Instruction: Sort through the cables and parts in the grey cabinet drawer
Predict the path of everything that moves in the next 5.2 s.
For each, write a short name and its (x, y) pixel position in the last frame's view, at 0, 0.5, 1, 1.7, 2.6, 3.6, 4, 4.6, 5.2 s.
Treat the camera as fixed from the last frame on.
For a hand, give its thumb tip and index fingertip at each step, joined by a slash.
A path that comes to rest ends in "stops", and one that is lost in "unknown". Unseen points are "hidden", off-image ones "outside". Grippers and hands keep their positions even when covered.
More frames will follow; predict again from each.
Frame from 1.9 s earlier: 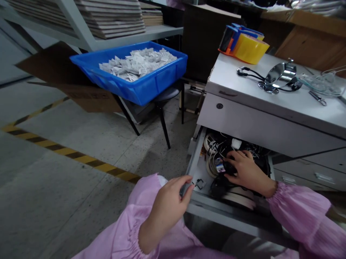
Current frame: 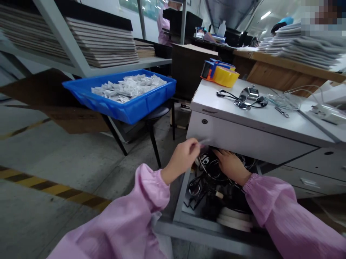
clear bag of small parts: (203, 146) (213, 162) (275, 104) (270, 104) stops
tangle of black and white cables: (216, 173) (233, 198) (233, 198) (221, 174) (225, 171) (227, 167) (230, 169) (232, 174) (223, 172)
white charger plug: (226, 161) (226, 161) (226, 161) (226, 161) (226, 161) hidden hidden (220, 177) (217, 193)
left hand: (199, 147)/(201, 150) (210, 147)/(207, 147) (196, 214)/(198, 201) (196, 171)/(202, 167) (194, 164)/(193, 147) (248, 202)/(245, 179) (231, 185)/(235, 175) (221, 184)/(219, 172) (208, 207)/(218, 192)
right hand: (220, 160)/(212, 149) (228, 173)/(226, 170) (287, 111)/(300, 100) (230, 194)/(229, 171) (233, 232)/(231, 211) (271, 195)/(268, 178) (276, 231)/(265, 217) (271, 213)/(263, 202) (237, 194)/(238, 180)

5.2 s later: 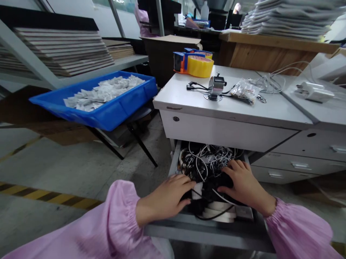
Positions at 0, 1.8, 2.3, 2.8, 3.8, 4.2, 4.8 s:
tangle of black and white cables: (208, 167) (202, 165) (201, 167) (203, 167) (210, 166) (210, 168) (208, 171)
white charger plug: (197, 191) (192, 210) stops
chrome tally counter: hidden (200, 169) (213, 167) (212, 167) hidden hidden (225, 162)
left hand: (188, 204)/(198, 189) (192, 203)/(194, 196) (190, 200)/(193, 197) (191, 192)/(191, 193) (216, 170)/(216, 165) (208, 175)/(212, 172) (212, 158)/(210, 166)
right hand: (220, 188)/(221, 174) (207, 173)/(202, 163) (216, 171)/(209, 162) (220, 177)/(216, 168) (215, 212)/(212, 186) (244, 173)/(236, 165) (222, 185)/(216, 170)

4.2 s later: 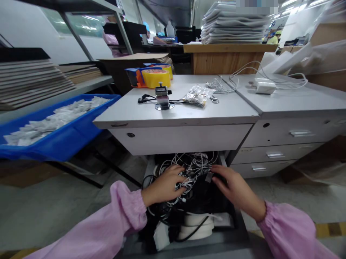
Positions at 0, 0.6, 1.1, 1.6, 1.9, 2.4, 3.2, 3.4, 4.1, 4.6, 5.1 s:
tangle of black and white cables: (187, 178) (183, 184) (183, 185) (188, 184) (190, 185) (184, 187) (180, 183) (182, 182) (182, 181) (180, 181) (186, 178)
left hand: (183, 188)/(188, 183) (181, 169)/(182, 178) (184, 175)/(185, 158) (188, 192)/(194, 181) (186, 190)/(192, 182) (183, 187)/(186, 180) (176, 170)/(175, 171) (174, 167)/(173, 169) (177, 165)/(178, 160) (180, 163)/(180, 162) (176, 193)/(183, 172)
right hand: (214, 178)/(208, 171) (193, 197)/(189, 181) (194, 204)/(187, 190) (203, 173)/(194, 169) (198, 176)/(195, 169) (194, 187)/(187, 176) (218, 233)/(202, 204) (225, 242)/(203, 207) (211, 225)/(195, 198) (179, 216)/(174, 194) (198, 195)/(190, 175)

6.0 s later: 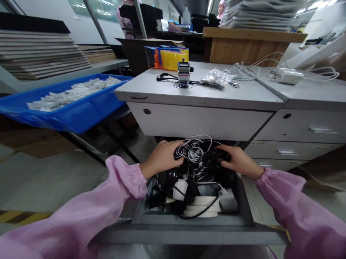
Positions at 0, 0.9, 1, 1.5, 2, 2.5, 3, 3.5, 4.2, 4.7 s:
grey drawer with cables: (192, 235) (192, 235) (192, 235) (192, 235) (192, 235) (192, 235) (190, 225) (183, 230) (180, 228) (185, 194)
tangle of black and white cables: (195, 157) (190, 158) (190, 158) (185, 158) stops
stack of white tape rolls: (201, 206) (201, 206) (201, 206) (201, 206) (201, 206) (201, 206) (201, 206) (195, 205) (193, 194) (193, 173)
white charger plug: (180, 189) hidden hidden hidden (189, 168) stops
grey-white power adapter: (228, 200) (221, 183) (222, 182) (225, 177) (227, 174) (232, 192) (227, 192) stops
left hand: (181, 157)/(186, 146) (188, 179)/(202, 171) (189, 178)/(203, 169) (187, 171)/(202, 165) (165, 201)/(170, 172) (166, 200)/(174, 183) (158, 230)/(158, 223) (153, 235)/(156, 228) (149, 236)/(155, 228) (163, 202)/(158, 197)
right hand: (221, 162)/(213, 151) (227, 188)/(215, 181) (222, 194)/(213, 180) (217, 182)/(209, 155) (223, 176)/(216, 156) (219, 180)/(215, 165) (221, 231)/(206, 226) (193, 195)/(202, 193) (205, 204)/(199, 190) unknown

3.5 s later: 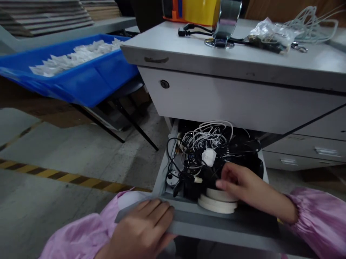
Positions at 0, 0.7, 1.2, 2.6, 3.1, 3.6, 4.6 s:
grey drawer with cables: (208, 229) (205, 228) (210, 190) (214, 135) stops
grey drawer with cup and case: hidden hidden hidden (208, 160) (208, 213) (199, 211) (199, 211)
stack of white tape rolls: (218, 199) (216, 188) (219, 165) hidden hidden hidden hidden
left hand: (173, 225)/(175, 215) (169, 225)/(173, 214) (185, 195)/(178, 187) (174, 147)/(166, 150) (155, 210)/(152, 205) (170, 186)/(170, 180) (165, 191)/(170, 178)
right hand: (216, 188)/(223, 186) (226, 198)/(220, 182) unknown

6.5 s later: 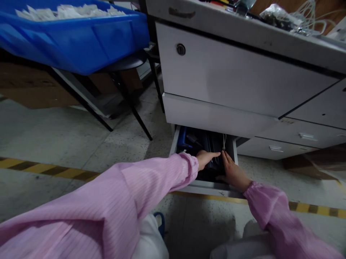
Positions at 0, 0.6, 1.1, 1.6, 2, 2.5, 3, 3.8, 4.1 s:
dark blue flat case: (214, 155) (219, 153) (218, 150) (218, 150) (220, 150) (218, 150) (216, 150) (213, 149) (212, 148)
left hand: (221, 153)/(214, 156) (220, 136)/(219, 150) (197, 142)/(195, 140) (192, 147)/(190, 145) (193, 149)/(190, 147) (193, 149)/(189, 147) (190, 145)/(190, 146) (178, 151)/(181, 149) (177, 151)/(182, 148)
right hand: (218, 177)/(221, 151) (223, 166)/(226, 150) (223, 166)/(227, 151) (222, 166)/(227, 151) (223, 166)/(227, 151) (224, 167)/(225, 148) (223, 167)/(223, 147) (220, 163)/(223, 144) (219, 164)/(222, 143)

